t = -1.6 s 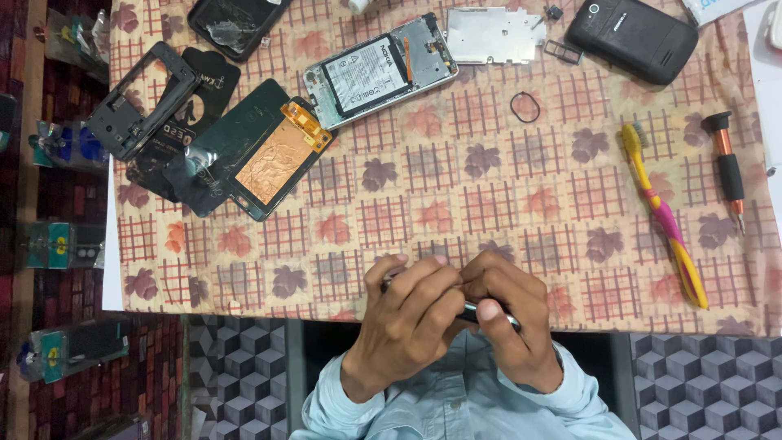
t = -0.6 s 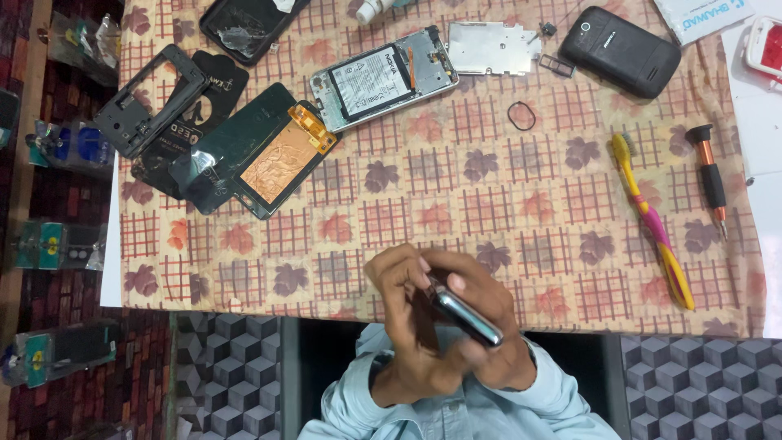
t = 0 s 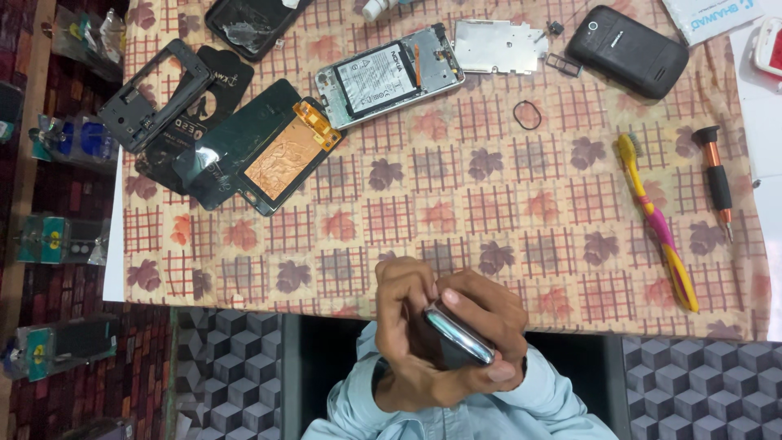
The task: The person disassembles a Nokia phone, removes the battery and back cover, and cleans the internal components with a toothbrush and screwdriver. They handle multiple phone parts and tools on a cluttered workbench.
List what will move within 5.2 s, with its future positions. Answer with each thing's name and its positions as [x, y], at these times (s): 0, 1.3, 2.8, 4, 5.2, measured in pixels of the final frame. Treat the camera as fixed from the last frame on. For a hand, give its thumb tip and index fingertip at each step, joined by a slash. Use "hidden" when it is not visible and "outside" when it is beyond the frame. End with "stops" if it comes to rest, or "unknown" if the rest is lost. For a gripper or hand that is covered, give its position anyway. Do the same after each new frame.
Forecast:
black keypad phone: [458, 335] [436, 314] [434, 302] [453, 293] [460, 301]
left hand: [506, 370]/[439, 295] [475, 323]/[428, 319] [458, 347]/[449, 314] [479, 332]/[419, 274] [495, 341]/[422, 269]
right hand: [485, 352]/[450, 295] [457, 322]/[437, 278] [441, 311]/[427, 256] [474, 318]/[447, 257] [479, 329]/[457, 265]

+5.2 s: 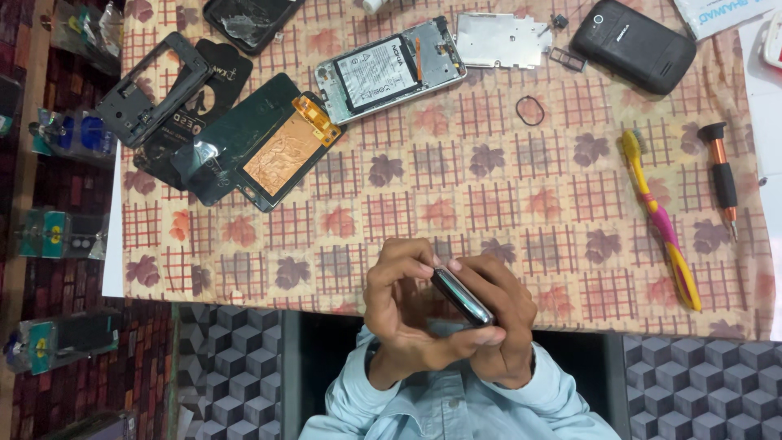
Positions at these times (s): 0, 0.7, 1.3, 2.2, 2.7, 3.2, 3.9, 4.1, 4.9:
black keypad phone: [462, 297] [432, 287] [429, 286] [410, 270] [429, 255] [434, 247] [467, 238] [470, 238] [485, 244]
left hand: [498, 338]/[424, 264] [441, 311]/[416, 241] [434, 306]/[414, 238] [405, 290]/[393, 219] [447, 292]/[409, 209] [442, 284]/[413, 199] [478, 278]/[453, 177] [480, 283]/[454, 179] [465, 308]/[468, 218]
right hand: [481, 325]/[459, 261] [442, 315]/[434, 251] [431, 308]/[433, 250] [427, 306]/[425, 247] [433, 290]/[447, 240] [448, 287]/[449, 232] [475, 287]/[476, 225] [483, 286]/[480, 225] [480, 264]/[506, 189]

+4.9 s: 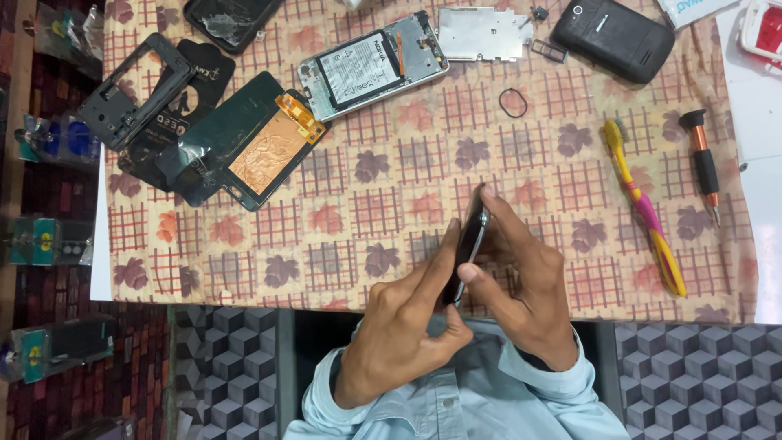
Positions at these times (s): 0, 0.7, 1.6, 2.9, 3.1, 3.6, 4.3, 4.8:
black keypad phone: [470, 247] [465, 255] [477, 256] [446, 272] [446, 275] [436, 279] [448, 274] [436, 263]
left hand: [452, 311]/[452, 222] [449, 316]/[446, 243] [441, 312]/[450, 250] [427, 301]/[420, 239] [430, 300]/[419, 242] [420, 306]/[418, 243] [448, 311]/[432, 225] [437, 294]/[415, 214]
right hand: [466, 267]/[489, 191] [467, 269]/[482, 195] [481, 258]/[509, 188] [424, 298]/[443, 221] [426, 301]/[442, 224] [423, 297]/[440, 228] [429, 306]/[439, 222] [432, 312]/[437, 220]

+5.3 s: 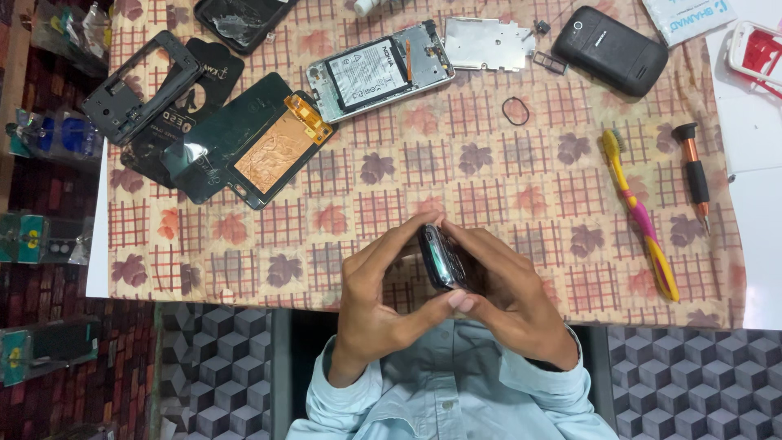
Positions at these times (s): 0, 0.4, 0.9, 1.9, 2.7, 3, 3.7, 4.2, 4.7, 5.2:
black keypad phone: [444, 258] [441, 260] [435, 249] [434, 236] [451, 231] [465, 238] [469, 245] [466, 243] [463, 245] [464, 253]
left hand: [464, 295]/[433, 211] [452, 297]/[429, 211] [444, 288]/[414, 192] [446, 273]/[410, 185] [461, 291]/[446, 225] [465, 304]/[451, 233] [448, 301]/[450, 233] [467, 290]/[452, 238] [470, 292]/[441, 202] [467, 292]/[463, 219]
right hand: [451, 301]/[451, 223] [459, 300]/[451, 230] [452, 289]/[455, 227] [460, 279]/[450, 225] [462, 269]/[469, 207] [469, 274]/[476, 203] [462, 269]/[485, 197] [464, 277]/[476, 205] [471, 280]/[471, 215] [469, 285]/[470, 224]

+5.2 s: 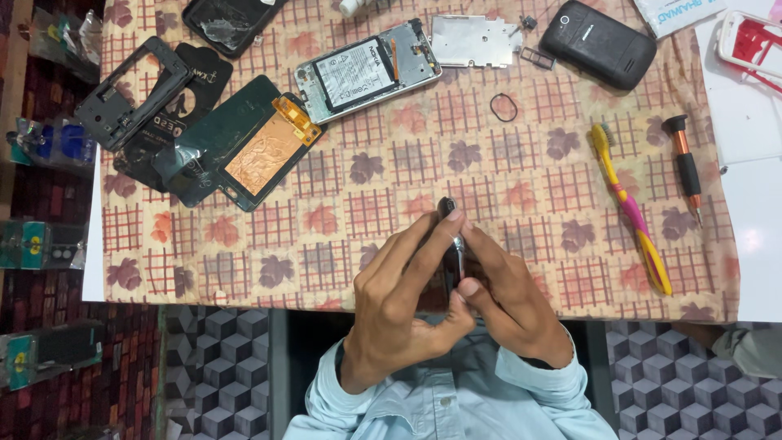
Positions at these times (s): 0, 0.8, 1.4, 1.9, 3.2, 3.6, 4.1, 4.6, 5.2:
black keypad phone: [453, 251] [458, 235] [487, 233] [509, 239] [492, 218] [492, 212] [500, 207] [495, 219] [502, 217]
black phone back cover: hidden [427, 254] [402, 239] [403, 241] [350, 201] stops
red phone battery: hidden [462, 241] [488, 236] [503, 240] [487, 227] [487, 220] [494, 214] [515, 195] [598, 179]
left hand: [456, 289]/[451, 217] [425, 243]/[408, 193] [374, 219]/[363, 182] [430, 298]/[427, 229] [491, 292]/[468, 209] [507, 284]/[460, 197] [495, 281]/[452, 198] [491, 269]/[457, 202] [478, 270]/[462, 213]
right hand: [460, 282]/[460, 222] [478, 264]/[484, 200] [491, 253]/[503, 203] [527, 252]/[513, 200] [507, 265]/[503, 233] [514, 274]/[488, 234] [510, 265]/[480, 218] [524, 216]/[500, 186] [619, 178]/[630, 121]

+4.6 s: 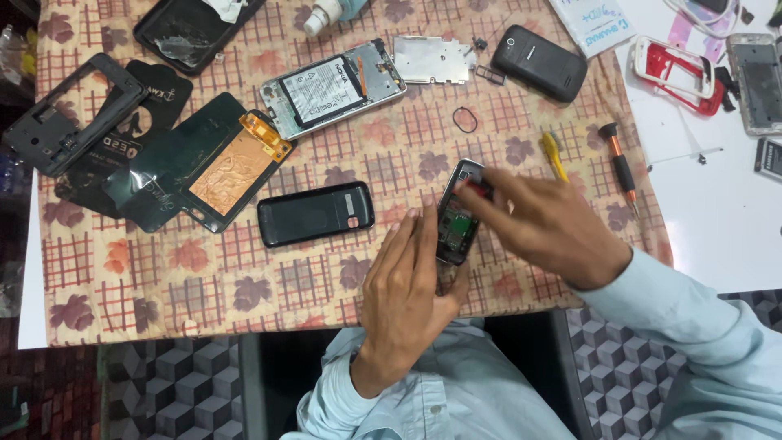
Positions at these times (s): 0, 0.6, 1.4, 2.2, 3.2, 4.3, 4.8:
red phone battery: [477, 191] [546, 171] [515, 320] [517, 300] [414, 318] [428, 329] [346, 317]
yellow and pink toothbrush: [558, 165] [558, 165] [558, 165] [558, 165] [558, 165] [528, 277] [474, 299]
left hand: [461, 261]/[426, 200] [450, 263]/[431, 210] [489, 316]/[501, 298] [506, 297]/[524, 274] [433, 311]/[412, 295] [457, 338]/[453, 279] [283, 340]/[316, 320]
right hand: [486, 210]/[462, 183] [563, 168]/[567, 119] [521, 307]/[524, 301] [521, 297]/[539, 286] [559, 204]/[573, 171] [512, 335]/[472, 318] [457, 324]/[440, 303]

